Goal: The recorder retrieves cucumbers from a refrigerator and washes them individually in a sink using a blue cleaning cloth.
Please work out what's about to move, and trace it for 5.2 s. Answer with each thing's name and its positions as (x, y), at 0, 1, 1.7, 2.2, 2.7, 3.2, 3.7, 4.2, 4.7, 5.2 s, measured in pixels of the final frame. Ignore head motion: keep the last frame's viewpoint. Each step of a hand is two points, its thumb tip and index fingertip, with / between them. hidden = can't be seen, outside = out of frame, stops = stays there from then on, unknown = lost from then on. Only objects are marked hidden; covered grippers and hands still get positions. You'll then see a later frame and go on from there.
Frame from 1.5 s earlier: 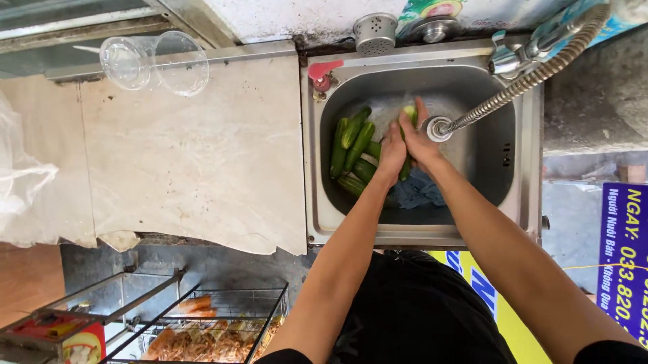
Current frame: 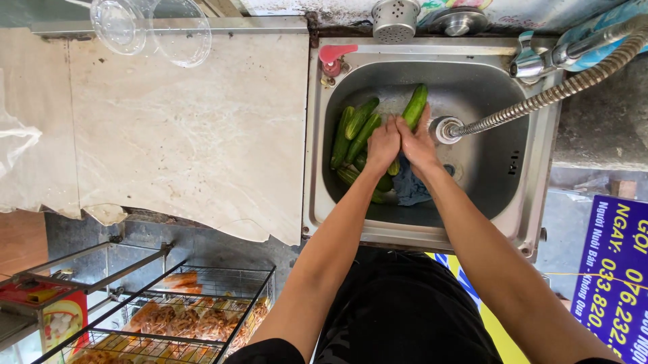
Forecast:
long dark green cucumber: (412, 114) (417, 151) (433, 149) (421, 113) (412, 131) (416, 146) (419, 142) (426, 123) (329, 118) (236, 91)
small slim cucumber: (361, 117) (361, 117) (361, 117) (361, 117) (361, 117) (361, 117) (361, 117) (361, 117) (358, 117) (403, 107)
left hand: (392, 116)/(396, 127) (403, 146)/(412, 161) (427, 111)/(432, 120) (406, 112)/(416, 133) (401, 118)/(412, 145) (410, 133)/(419, 149) (416, 111)/(417, 115) (413, 128)/(412, 130) (325, 138)/(311, 112) (288, 114)/(271, 96)
right hand: (398, 119)/(425, 104) (436, 105)/(434, 110) (439, 150)/(441, 136) (411, 115)/(429, 107) (430, 98)/(419, 110) (447, 98)/(436, 106) (430, 163)/(427, 141) (419, 113)/(434, 105) (364, 114)/(366, 91) (396, 116)/(403, 106)

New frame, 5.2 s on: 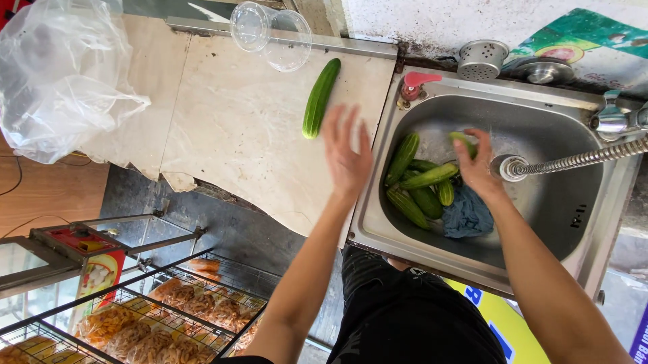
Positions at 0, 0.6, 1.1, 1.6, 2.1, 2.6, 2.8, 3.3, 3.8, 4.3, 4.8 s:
small slim cucumber: (464, 144) (477, 165) (461, 161) (474, 169) (467, 165) (465, 163) (466, 166) (474, 178) (478, 180) (475, 190) (472, 153)
left hand: (365, 126)/(356, 107) (458, 159)/(456, 171) (453, 161)/(444, 165) (464, 161)/(471, 167) (452, 164)/(455, 162) (451, 163)/(453, 160) (454, 165)/(458, 162) (464, 169)/(464, 170) (475, 158)/(474, 155) (478, 160)/(485, 167) (450, 157)/(462, 173)
right hand: (456, 150)/(465, 142) (484, 158)/(492, 145) (474, 151)/(467, 143) (484, 156)/(489, 149) (493, 143)/(480, 145) (489, 147)/(476, 146) (484, 151)/(477, 147) (502, 147)/(490, 154) (497, 148)/(482, 144) (485, 179)/(483, 180) (454, 155)/(490, 141)

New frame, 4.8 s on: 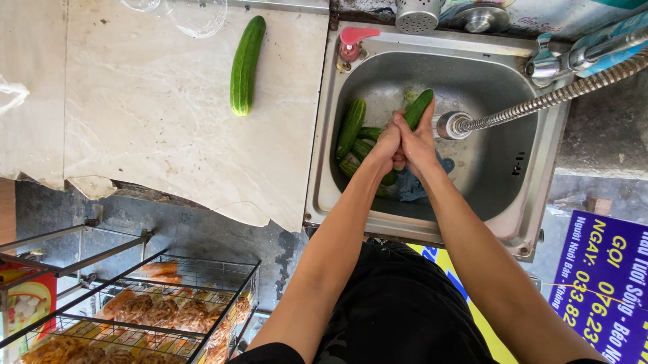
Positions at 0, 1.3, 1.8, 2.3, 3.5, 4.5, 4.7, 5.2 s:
small slim cucumber: (416, 110) (427, 113) (433, 109) (298, 77) (268, 70) stops
medium straight cucumber: (410, 97) (410, 97) (410, 97) (413, 102) (420, 122) (433, 132) (439, 123) (423, 124)
left hand: (396, 116)/(409, 131) (415, 121)/(412, 127) (417, 124)/(415, 128) (299, 97)/(284, 84) (418, 99)/(430, 109) (421, 99)/(423, 120) (423, 115)/(426, 138) (412, 107)/(424, 127)
right hand: (399, 113)/(432, 96) (431, 100)/(432, 98) (425, 97)/(441, 93) (403, 115)/(427, 89) (425, 133)/(429, 111) (433, 141)/(438, 124) (435, 110)/(460, 101) (445, 89)/(431, 99)

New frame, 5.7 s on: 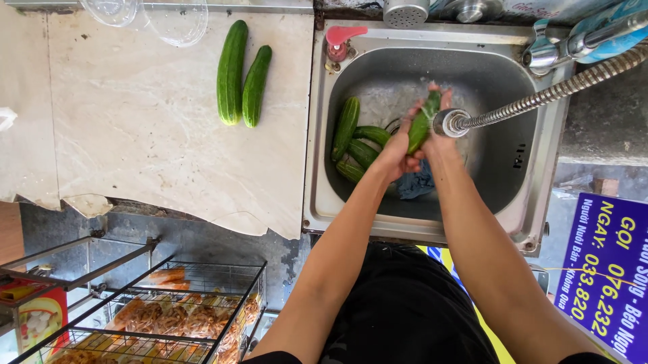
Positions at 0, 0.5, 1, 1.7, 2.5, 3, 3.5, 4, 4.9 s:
medium straight cucumber: (423, 122) (422, 133) (304, 82) (230, 84) (234, 89) stops
curved cucumber: (375, 134) (375, 134) (381, 138) (416, 105) (427, 153) (445, 113) (431, 140) (433, 160) (420, 112)
left hand: (408, 118)/(422, 136) (414, 118)/(421, 134) (314, 92)/(287, 75) (257, 92)/(200, 62) (425, 83)/(420, 100) (427, 125)/(423, 145) (419, 115)/(436, 134) (432, 121)/(426, 111) (419, 120)/(420, 131)
right hand: (449, 91)/(432, 87) (440, 98)/(431, 107) (391, 130)/(395, 121) (428, 112)/(416, 116) (425, 141)/(416, 144) (431, 104)/(447, 99) (459, 94)/(440, 109) (435, 100)/(431, 102) (417, 114)/(438, 91)

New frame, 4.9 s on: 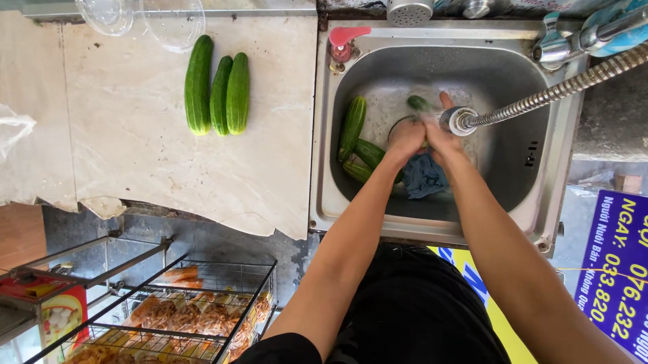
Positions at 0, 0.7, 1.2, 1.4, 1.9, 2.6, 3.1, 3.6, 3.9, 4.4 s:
curved cucumber: (425, 111) (445, 129) (322, 113) (261, 92) stops
long striped cucumber: (351, 128) (351, 128) (351, 128) (351, 128) (430, 108) (455, 123) (420, 117) (407, 127) (428, 141) (452, 115)
left hand: (425, 119)/(427, 130) (434, 132)/(438, 142) (315, 128)/(300, 115) (264, 112)/(239, 101) (387, 110)/(372, 91) (420, 103)/(430, 123) (408, 122)/(409, 135) (409, 136)/(396, 120) (429, 151)/(423, 121) (412, 116)/(438, 116)
right hand: (422, 113)/(445, 89) (453, 96)/(457, 102) (381, 106)/(374, 106) (345, 122)/(361, 100) (445, 102)/(425, 114) (459, 118)/(474, 110) (417, 99)/(435, 92) (434, 102)/(437, 102) (458, 98)/(456, 106) (427, 131)/(458, 103)

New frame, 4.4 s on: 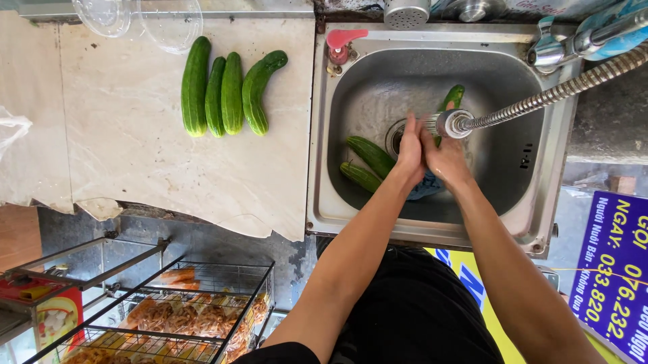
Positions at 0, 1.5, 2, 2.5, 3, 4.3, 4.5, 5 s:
long striped cucumber: (447, 113) (383, 120) (435, 134) (449, 112) (448, 110) (203, 79) (199, 89) (199, 89)
thick green cucumber: (371, 156) (371, 156) (371, 156) (371, 156) (371, 156) (368, 140) (379, 128) (421, 131)
left hand: (407, 114)/(433, 114) (369, 129)/(381, 145) (430, 141)/(416, 141) (433, 100)/(459, 106) (436, 121)/(444, 136) (213, 103)/(194, 97) (372, 120)/(366, 105) (458, 101)/(457, 99)
right hand: (422, 129)/(453, 102) (458, 92)/(427, 87) (433, 99)/(441, 93) (441, 134)/(453, 117) (454, 100)/(459, 94) (412, 121)/(399, 119) (441, 101)/(411, 113) (458, 126)/(440, 147)

